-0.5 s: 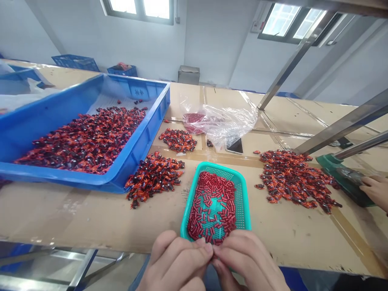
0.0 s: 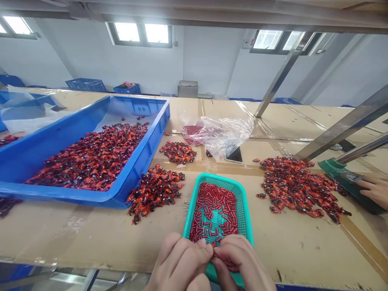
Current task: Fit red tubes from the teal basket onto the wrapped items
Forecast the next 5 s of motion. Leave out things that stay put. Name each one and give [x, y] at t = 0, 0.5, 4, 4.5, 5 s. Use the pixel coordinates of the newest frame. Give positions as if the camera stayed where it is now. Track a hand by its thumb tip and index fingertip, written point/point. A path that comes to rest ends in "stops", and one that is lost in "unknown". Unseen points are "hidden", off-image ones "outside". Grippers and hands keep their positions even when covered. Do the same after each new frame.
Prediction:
red and black wrapped item: hidden [217, 262] [202, 260] [217, 266] [232, 272]
left hand: [187, 257]/[209, 260] [198, 253]/outside [189, 253]/[198, 264] unknown
right hand: [218, 251]/[216, 256] [222, 262]/[223, 272] unknown

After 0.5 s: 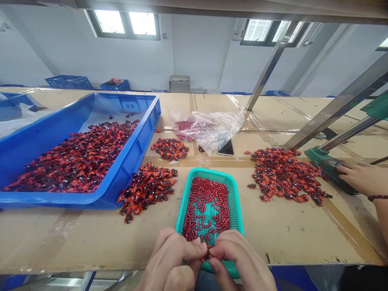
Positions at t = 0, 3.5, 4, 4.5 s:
red and black wrapped item: [206, 254] [191, 253] [207, 257] [222, 261]
left hand: [187, 246]/[191, 284] [179, 248]/[188, 257] unknown

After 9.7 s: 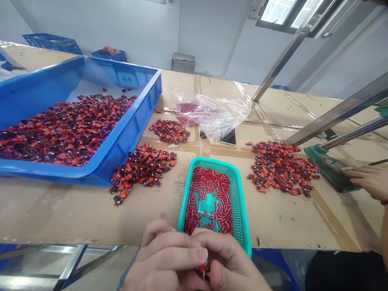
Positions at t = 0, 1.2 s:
left hand: [199, 276]/[203, 273] [135, 224]/[137, 214]
right hand: [213, 279]/[198, 278] [206, 216]/[206, 225]

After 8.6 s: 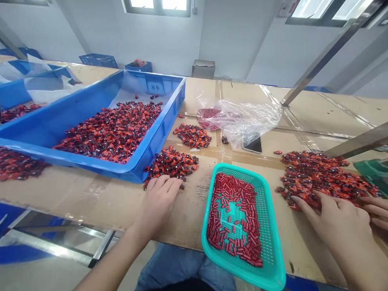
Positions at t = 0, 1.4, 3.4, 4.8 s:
red and black wrapped item: hidden [200, 222] [248, 265] hidden
left hand: [176, 188]/[183, 184] [198, 226]/[198, 218] [230, 255]/[238, 281] [214, 231]/[226, 233]
right hand: [297, 191]/[305, 193] [238, 217]/[236, 224] [243, 275]/[222, 256] [243, 237]/[235, 243]

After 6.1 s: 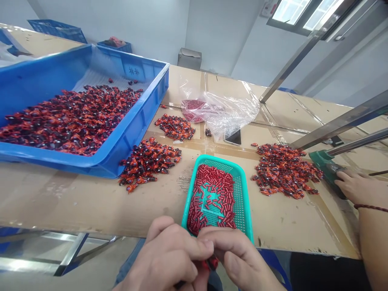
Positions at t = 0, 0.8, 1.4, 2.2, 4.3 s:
red and black wrapped item: [212, 262] [207, 246] hidden hidden hidden
red and black wrapped item: hidden hidden [129, 187] [145, 193] [198, 268]
left hand: [196, 249]/[190, 284] [201, 255]/[198, 238] [132, 187]/[132, 183] [145, 193]/[151, 187] [185, 264]/[195, 245]
right hand: [224, 267]/[199, 285] [214, 254]/[206, 252] unknown

